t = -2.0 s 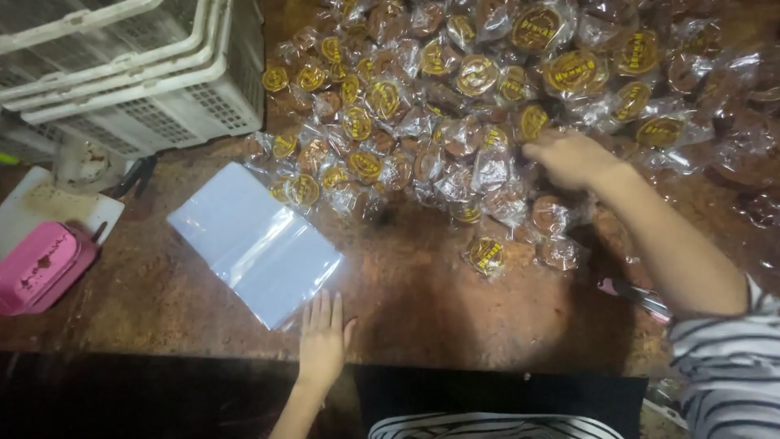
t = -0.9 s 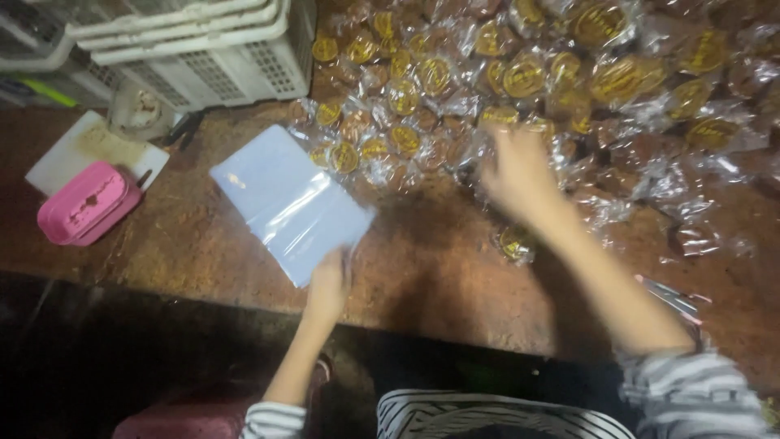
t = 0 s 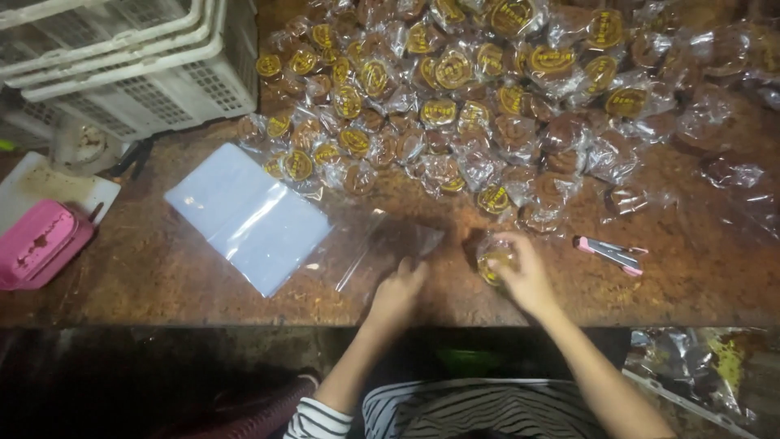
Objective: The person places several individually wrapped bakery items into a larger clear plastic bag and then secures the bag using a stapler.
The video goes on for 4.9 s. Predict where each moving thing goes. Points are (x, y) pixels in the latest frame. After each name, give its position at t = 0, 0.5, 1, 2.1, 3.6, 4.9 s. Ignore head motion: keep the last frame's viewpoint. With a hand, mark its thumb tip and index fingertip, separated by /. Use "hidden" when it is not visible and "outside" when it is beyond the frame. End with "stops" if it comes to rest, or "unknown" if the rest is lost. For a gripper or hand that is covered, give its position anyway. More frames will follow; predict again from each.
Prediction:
large clear plastic bag: (384, 254) (391, 250) (395, 255) (393, 237) (385, 241) (385, 241)
wrapped round cake with yellow label: (494, 260) (440, 283) (407, 271) (398, 252) (404, 259) (404, 259)
wrapped round cake with yellow label: hidden hidden hidden hidden (486, 180) (513, 260)
left hand: (422, 294)/(421, 272) (421, 293)/(433, 268) (446, 314)/(451, 293) (418, 276)/(394, 241) (450, 225)/(456, 203) (516, 243)/(508, 239)
right hand: (490, 263)/(496, 236) (431, 299)/(420, 263) (414, 271)/(407, 245) (414, 275)/(416, 256) (468, 184)/(495, 159) (499, 277)/(517, 243)

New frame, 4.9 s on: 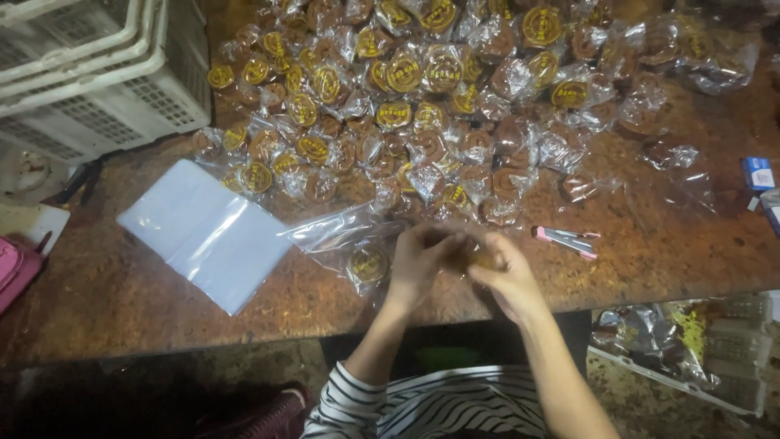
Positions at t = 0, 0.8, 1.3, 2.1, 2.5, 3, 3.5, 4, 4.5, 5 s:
large clear plastic bag: (350, 246) (350, 246) (350, 246) (350, 246) (350, 246) (350, 246) (350, 246) (350, 246) (350, 246) (364, 239)
pink and silver stapler: (565, 240) (565, 240) (565, 240) (565, 240) (565, 240) (565, 240) (540, 237) (486, 243) (588, 194) (632, 220)
wrapped round cake with yellow label: (472, 255) (466, 258) (475, 268) (471, 267) (457, 269) (447, 258) (465, 265) (453, 264) (449, 259) (445, 244)
left hand: (472, 238)/(465, 234) (463, 239)/(461, 233) (480, 278)/(475, 252) (477, 294)/(468, 258) (460, 261)/(452, 251) (454, 253)/(449, 250) (463, 259)/(462, 261) (455, 266)/(455, 269) (302, 288)/(296, 257) (403, 288)/(396, 283)
right hand: (461, 272)/(476, 238) (464, 256)/(469, 253) (472, 255)/(480, 260) (476, 253)/(496, 230) (468, 262)/(466, 259) (479, 242)/(479, 221) (534, 214)/(547, 221) (475, 238)/(475, 249) (578, 194)/(592, 199) (453, 286)/(436, 255)

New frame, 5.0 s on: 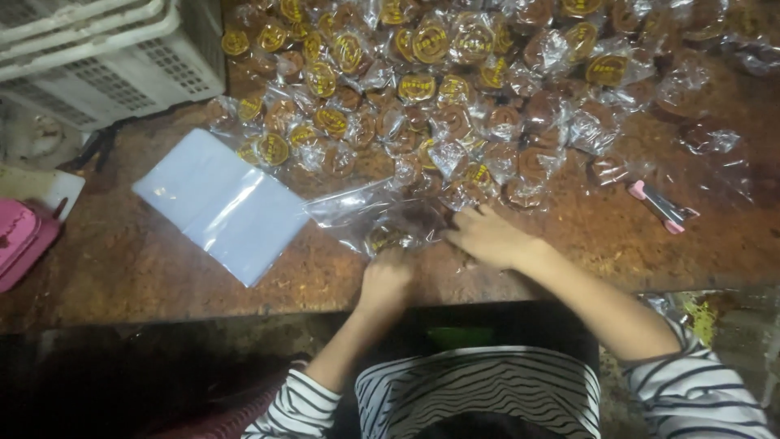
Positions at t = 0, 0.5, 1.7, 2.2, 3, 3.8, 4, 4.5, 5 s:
large clear plastic bag: (378, 219) (366, 225) (379, 238) (407, 248) (413, 264) (405, 235) (393, 230) (417, 230) (436, 237)
wrapped round cake with yellow label: (461, 227) (456, 213) (397, 241) (405, 240) (407, 252) (394, 204) (385, 189) (377, 180) (374, 186)
left hand: (416, 270)/(409, 265) (430, 272)/(422, 256) (437, 301)/(443, 286) (345, 224)/(322, 214) (381, 227)/(378, 191) (482, 287)/(484, 280) (477, 286)/(473, 283) (398, 211)/(384, 177) (297, 174)/(269, 165)
right hand: (468, 269)/(451, 237) (458, 226)/(459, 222) (395, 261)/(406, 234) (406, 244)/(401, 217) (404, 263)/(423, 236) (438, 255)/(439, 243) (427, 250)/(431, 238) (390, 220)/(395, 218) (388, 371)/(372, 358)

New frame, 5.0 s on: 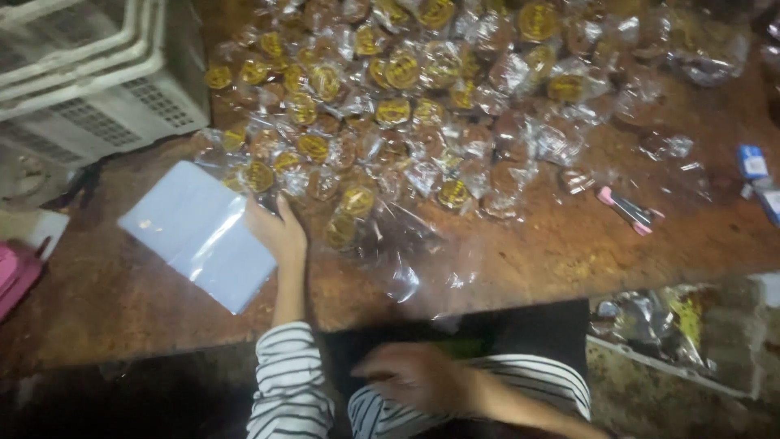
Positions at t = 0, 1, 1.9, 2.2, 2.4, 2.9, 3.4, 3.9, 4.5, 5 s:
wrapped round cake with yellow label: (453, 193) (453, 193) (445, 171) (450, 183) (420, 170) (513, 230) (487, 275) (395, 245) (383, 230) (380, 232)
left hand: (277, 198)/(249, 192) (271, 224)/(278, 201) (411, 185)/(404, 165) (393, 204)/(400, 174) (395, 182)/(389, 176) (486, 300)/(487, 287) (465, 281)/(469, 258) (476, 317)/(484, 296) (395, 270)/(391, 258) (382, 237)/(373, 203)
right hand: (372, 386)/(357, 373) (304, 261)/(313, 268) (458, 225)/(445, 189) (433, 207)/(446, 179) (409, 180)/(416, 163) (503, 240)/(505, 221) (488, 257)/(476, 261) (382, 250)/(390, 228) (394, 238)/(396, 228) (388, 260)/(389, 259)

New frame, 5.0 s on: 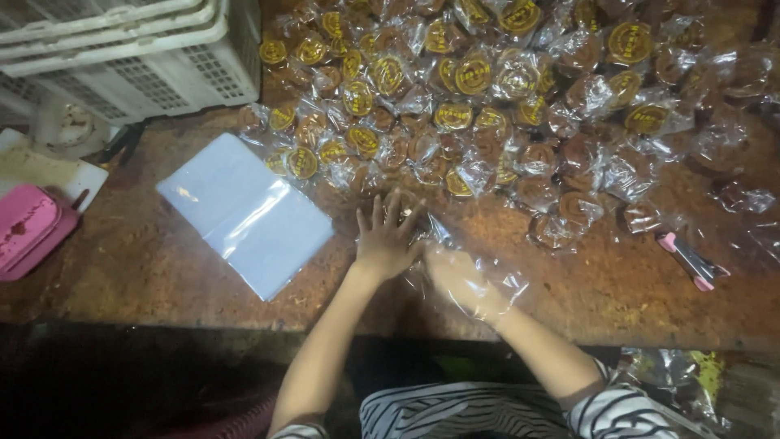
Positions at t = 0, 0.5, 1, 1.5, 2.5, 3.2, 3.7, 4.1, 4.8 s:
large clear plastic bag: (445, 259) (458, 268) (460, 258) (460, 258) (460, 258) (446, 257) (433, 258) (440, 255) (441, 263)
wrapped round cake with yellow label: hidden hidden hidden (493, 162) (511, 186) (535, 292) (437, 276) (445, 267) (460, 251)
left hand: (427, 244)/(422, 206) (420, 233)/(410, 211) (394, 168)/(394, 158) (432, 141)/(436, 120) (506, 162)/(500, 137) (516, 292)/(511, 262) (508, 344)/(523, 324) (474, 262)/(478, 234) (469, 255)/(468, 217)
right hand: (427, 268)/(427, 266) (338, 427)/(334, 419) (360, 409)/(347, 406) (483, 166)/(484, 159) (492, 178)/(504, 152) (530, 282)/(525, 280) (483, 277)/(522, 269) (466, 262)/(474, 250) (463, 299)/(468, 296)

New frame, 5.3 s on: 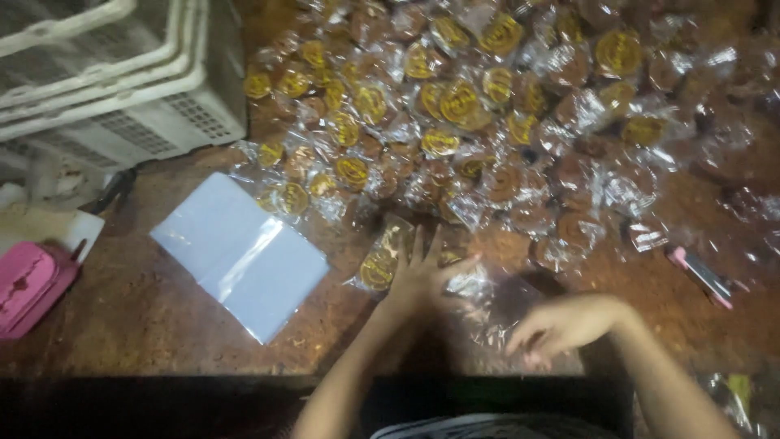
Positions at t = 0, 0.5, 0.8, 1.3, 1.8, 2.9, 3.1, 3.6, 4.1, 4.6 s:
large clear plastic bag: (445, 293) (442, 288) (442, 288) (441, 279) (431, 274) (438, 284) (439, 286) (439, 282) (439, 284) (431, 275)
wrapped round cake with yellow label: hidden (451, 193) (460, 216) (597, 291) (525, 310) (429, 302) (427, 304) hidden hidden hidden
left hand: (477, 306)/(481, 257) (388, 222)/(383, 221) (372, 206)/(364, 194) (544, 356)/(548, 349) (509, 335)/(514, 307) (513, 380)/(513, 374) (513, 387)/(491, 401) (483, 300)/(470, 257) (485, 316)/(463, 264) (484, 318)/(465, 271)
right hand: (532, 365)/(506, 358) (459, 232)/(444, 203) (455, 197)/(461, 206) (585, 301)/(606, 279) (521, 295)/(519, 281) (441, 319)/(438, 320) (453, 327)/(461, 336) (459, 302)/(459, 300) (459, 342)/(444, 329) (481, 329)/(466, 288)

